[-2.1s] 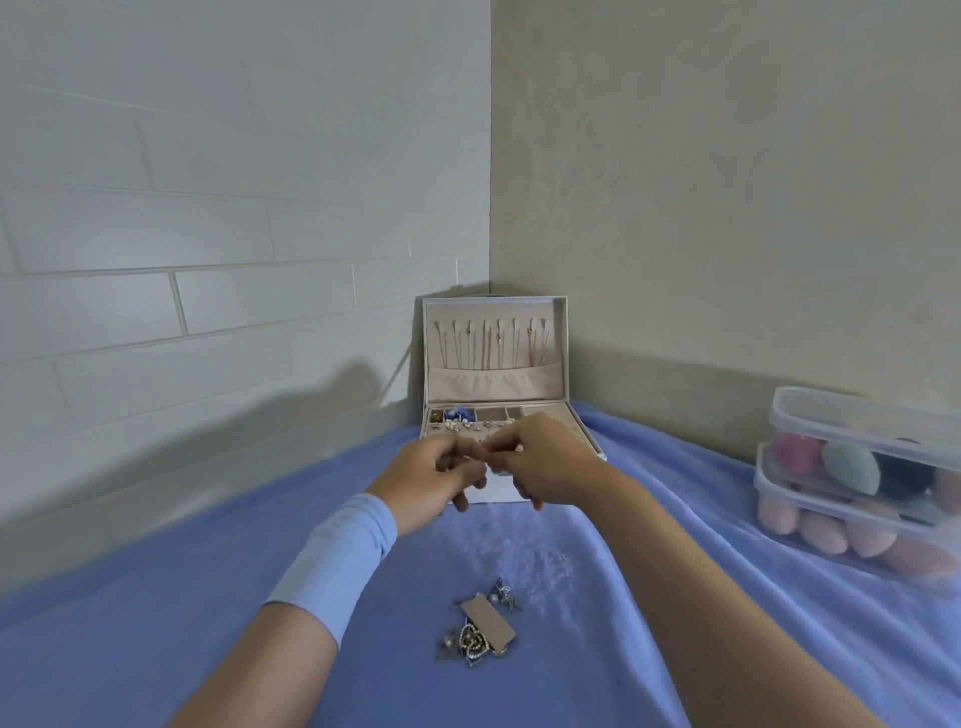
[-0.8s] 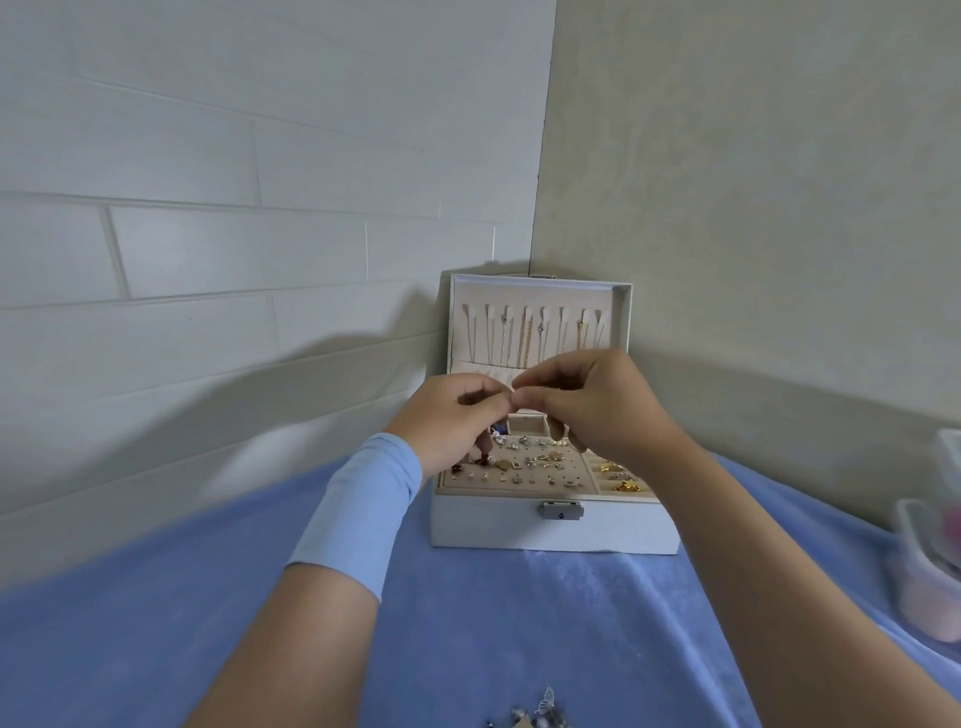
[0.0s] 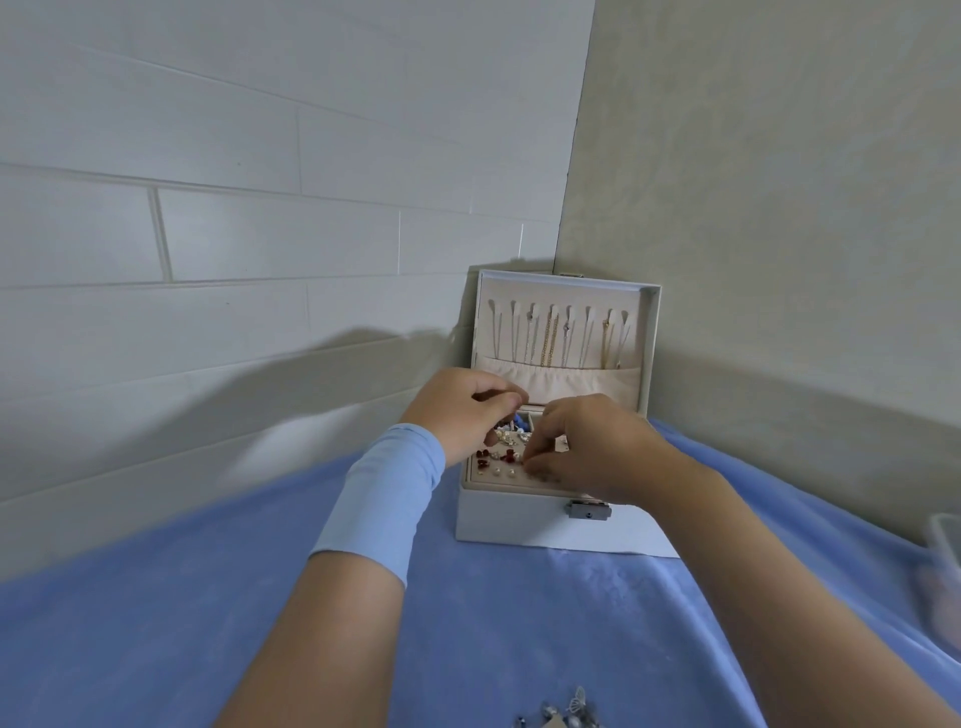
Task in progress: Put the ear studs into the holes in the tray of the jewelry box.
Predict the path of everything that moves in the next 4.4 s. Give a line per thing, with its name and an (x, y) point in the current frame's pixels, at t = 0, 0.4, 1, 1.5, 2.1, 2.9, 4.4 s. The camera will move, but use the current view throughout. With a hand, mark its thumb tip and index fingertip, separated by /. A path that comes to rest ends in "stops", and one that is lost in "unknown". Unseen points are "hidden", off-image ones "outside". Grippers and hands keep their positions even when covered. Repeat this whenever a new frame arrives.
beige tray divider: (554, 722) (554, 722) (554, 722) (554, 722) (554, 722) outside (543, 383)
small ear stud: (524, 399) (542, 382) (592, 396) (593, 458) hidden hidden hidden
left hand: (512, 393)/(531, 397) (532, 381)/(541, 383) (581, 406)/(590, 400) (579, 462)/(590, 463) (581, 463)/(585, 461) outside/(570, 716) (535, 374)/(544, 368)
right hand: (524, 460)/(521, 461) (550, 395)/(541, 379) (596, 397)/(600, 401) (599, 451)/(598, 455) (577, 437)/(591, 454) (579, 695)/(576, 698) (562, 403)/(555, 380)

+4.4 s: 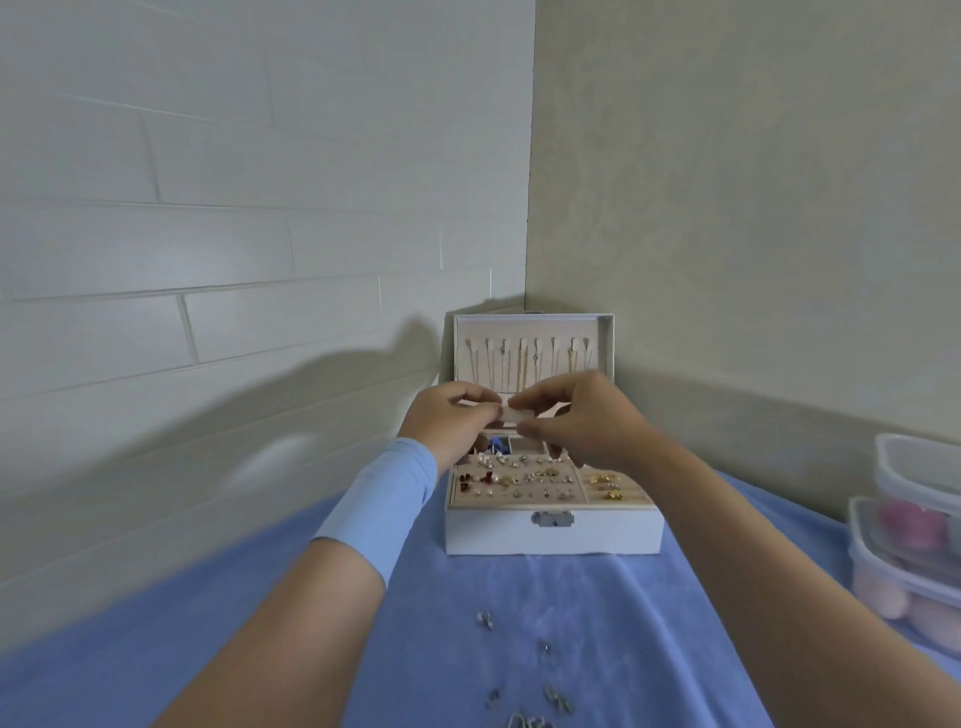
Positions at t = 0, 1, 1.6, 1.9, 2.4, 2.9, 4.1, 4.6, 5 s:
beige tray divider: (510, 411) (525, 445) (525, 444) (524, 445) (522, 447) (525, 449) hidden hidden hidden
small silver ear stud: (488, 623) hidden hidden hidden hidden hidden (508, 627) (529, 630) (518, 530)
small silver ear stud: (480, 617) hidden hidden hidden hidden hidden (494, 621) (501, 590) (513, 542)
left hand: (496, 408)/(503, 402) (499, 428)/(516, 430) (495, 433)/(522, 427) (496, 433)/(523, 427) (499, 433)/(518, 432) (494, 435)/(528, 430) (491, 615)/(499, 610) (498, 592)/(504, 585) (509, 546)/(520, 545)
right hand: (520, 429)/(514, 410) (530, 433)/(534, 435) (532, 431)/(538, 442) (524, 434)/(530, 443) (520, 436)/(537, 438) (526, 446)/(540, 447) (510, 632)/(499, 630) (531, 630)/(534, 632) (521, 533)/(520, 536)

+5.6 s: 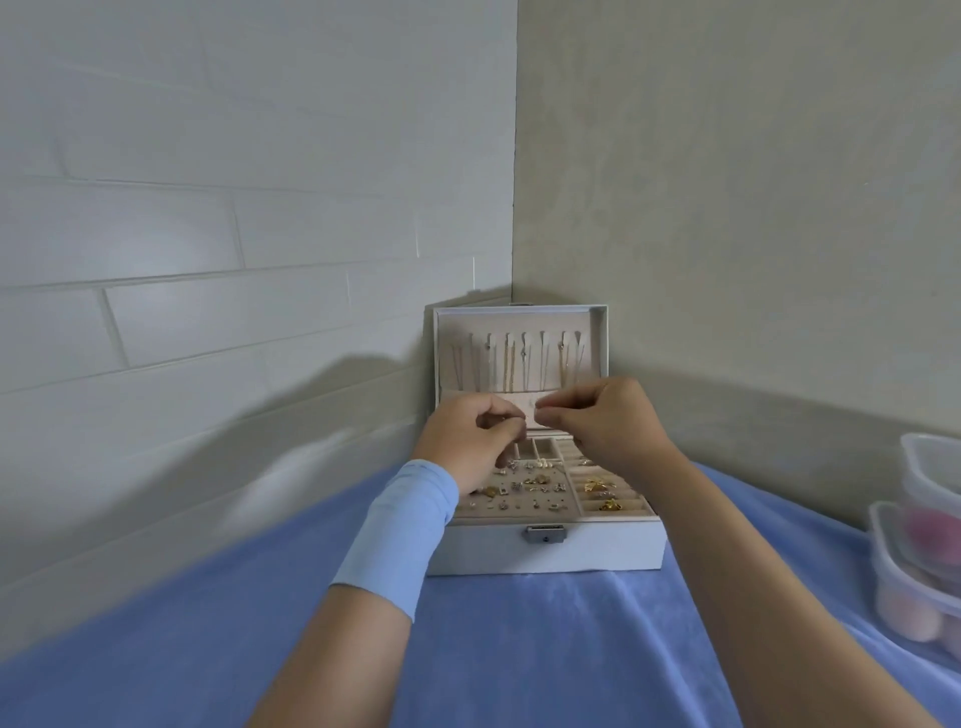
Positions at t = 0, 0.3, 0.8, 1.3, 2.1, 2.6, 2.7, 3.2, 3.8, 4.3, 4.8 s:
small silver ear stud: (538, 411) (553, 470) (554, 463) (555, 462) hidden hidden hidden hidden hidden hidden hidden
small silver ear stud: (522, 420) (526, 435) (533, 441) (536, 435) (512, 410) (502, 472) (498, 472) (500, 473) (500, 477) hidden hidden
left hand: (515, 421)/(527, 424) (519, 431)/(519, 434) (528, 436)/(530, 437) (530, 433)/(539, 438) (504, 409)/(514, 404) (478, 465)/(497, 456) (478, 469)/(498, 461) (492, 472)/(504, 465) (490, 470)/(504, 468) (482, 465)/(489, 460) (489, 694)/(491, 703)
right hand: (541, 413)/(541, 410) (552, 467)/(554, 468) (558, 456)/(556, 461) (559, 459)/(558, 467) (517, 416)/(517, 413) (505, 467)/(506, 476) (501, 469)/(502, 475) (501, 468)/(503, 471) (502, 469)/(496, 472) (507, 462)/(502, 472) outside/(515, 711)

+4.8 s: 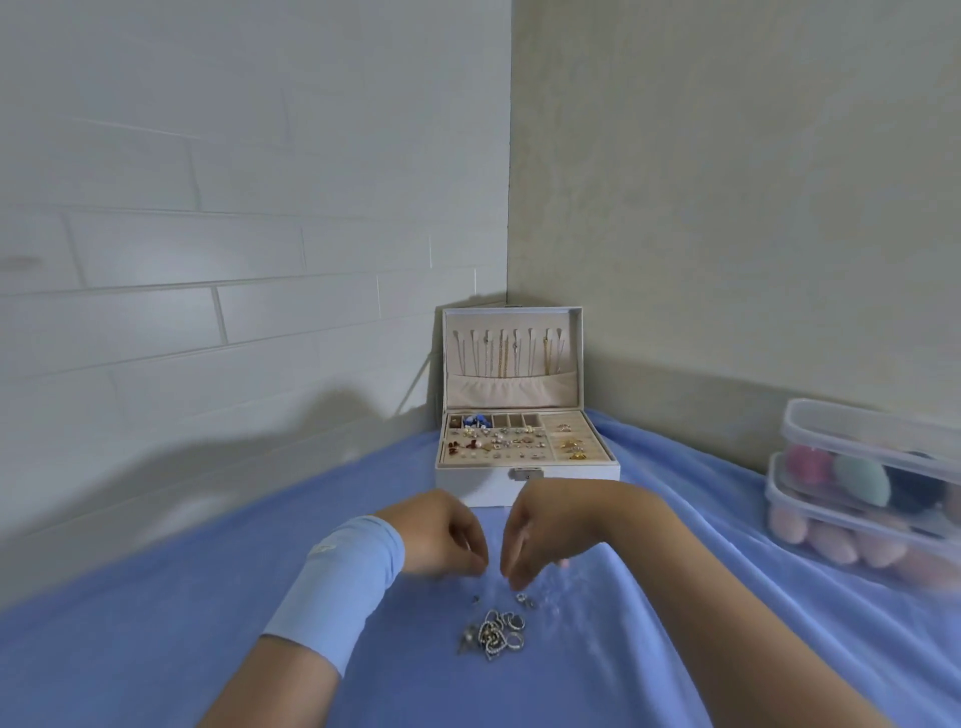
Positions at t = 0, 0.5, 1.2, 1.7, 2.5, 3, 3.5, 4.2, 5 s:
small silver ear stud: (521, 596) (513, 564) (481, 400) (445, 420) (449, 432) hidden hidden hidden hidden
small silver ear stud: hidden (468, 565) (455, 395) (430, 406) (433, 405) (472, 388) (503, 404) (500, 429) (491, 444)
left hand: (484, 563)/(485, 566) (466, 560)/(467, 562) (449, 396)/(458, 404) (422, 407)/(431, 416) (428, 405)/(438, 413) (469, 385)/(473, 397) (500, 390)/(509, 410) (488, 429)/(495, 428) (483, 436)/(497, 438)
right hand: (508, 585)/(501, 573) (513, 551)/(507, 557) (493, 401)/(481, 402) (449, 415)/(442, 416) (445, 426)/(446, 427) (474, 395)/(471, 384) (504, 409)/(507, 405) (500, 430)/(503, 431) (492, 441)/(494, 446)

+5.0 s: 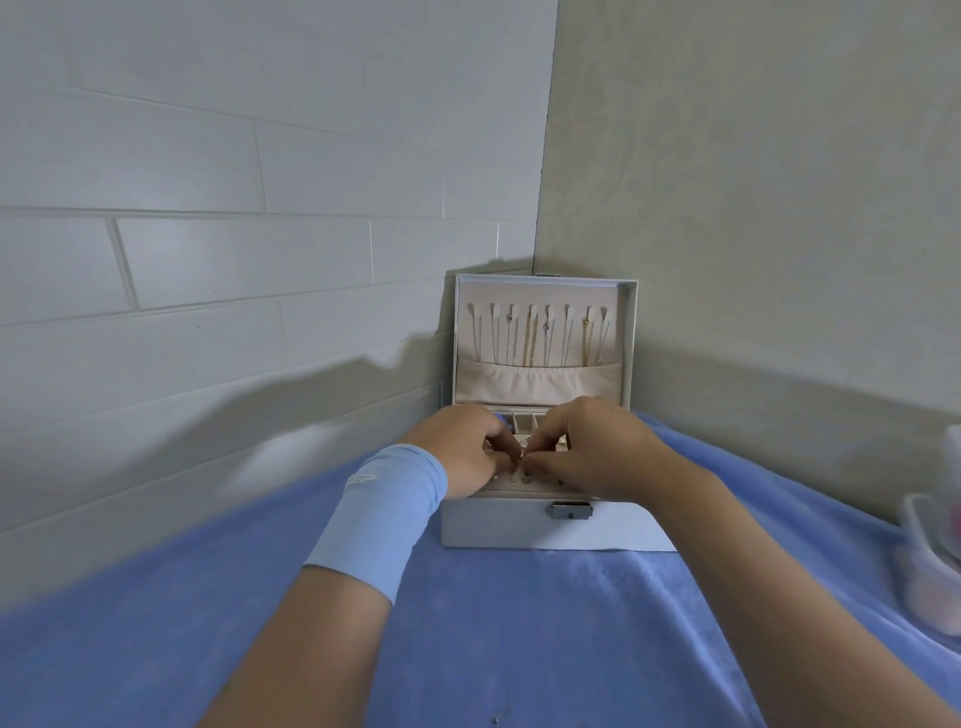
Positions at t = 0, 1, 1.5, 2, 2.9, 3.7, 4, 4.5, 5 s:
small silver ear stud: hidden outside (550, 639) (559, 421) (546, 433) (539, 452) hidden hidden hidden
small silver ear stud: hidden outside (506, 647) (552, 433) (513, 410) (519, 414) (530, 407) (534, 393) (541, 425)
left hand: (508, 451)/(526, 453) outside/(519, 722) (508, 646)/(510, 650) (541, 440)/(563, 442) (510, 409)/(519, 407) (515, 412)/(528, 419) (524, 409)/(531, 397) (525, 393)/(546, 387) (533, 427)/(536, 437)
right hand: (521, 459)/(524, 468) outside (573, 648)/(549, 647) (573, 423)/(558, 424) (547, 430)/(544, 430) (537, 442)/(534, 448) (533, 414)/(526, 407) (542, 396)/(540, 396) (538, 425)/(547, 428)

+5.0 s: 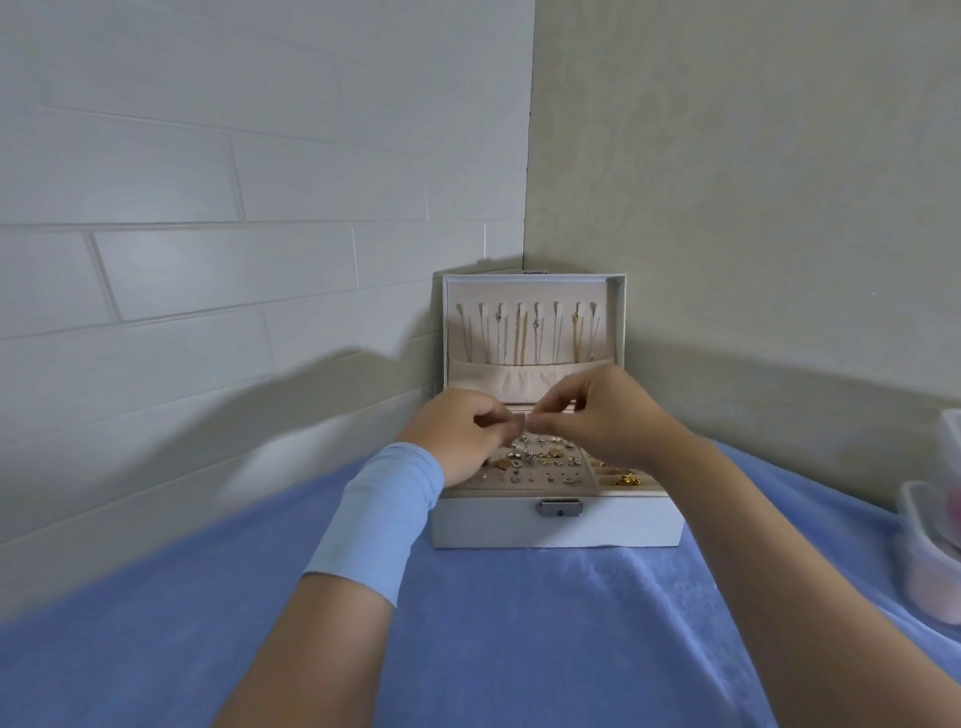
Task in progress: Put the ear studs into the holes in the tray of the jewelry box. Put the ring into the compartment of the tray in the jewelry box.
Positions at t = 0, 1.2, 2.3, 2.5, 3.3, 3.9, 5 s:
silver dangling hearts earring: outside outside outside outside (478, 638) (492, 569) (452, 626)
small silver heart earring: hidden hidden (515, 706) (510, 711) outside stops
silver ring: outside outside (546, 669) (555, 672) hidden hidden hidden
left hand: (519, 426)/(523, 436) (512, 473)/(512, 469) (461, 684)/(482, 690) outside/(517, 709) (467, 620)/(497, 612) (492, 549)/(496, 526) (456, 583)/(471, 599)
right hand: (524, 423)/(533, 426) (527, 456)/(534, 466) (579, 670)/(507, 685) (578, 672)/(514, 681) (565, 654)/(508, 666) (558, 597)/(492, 601) outside

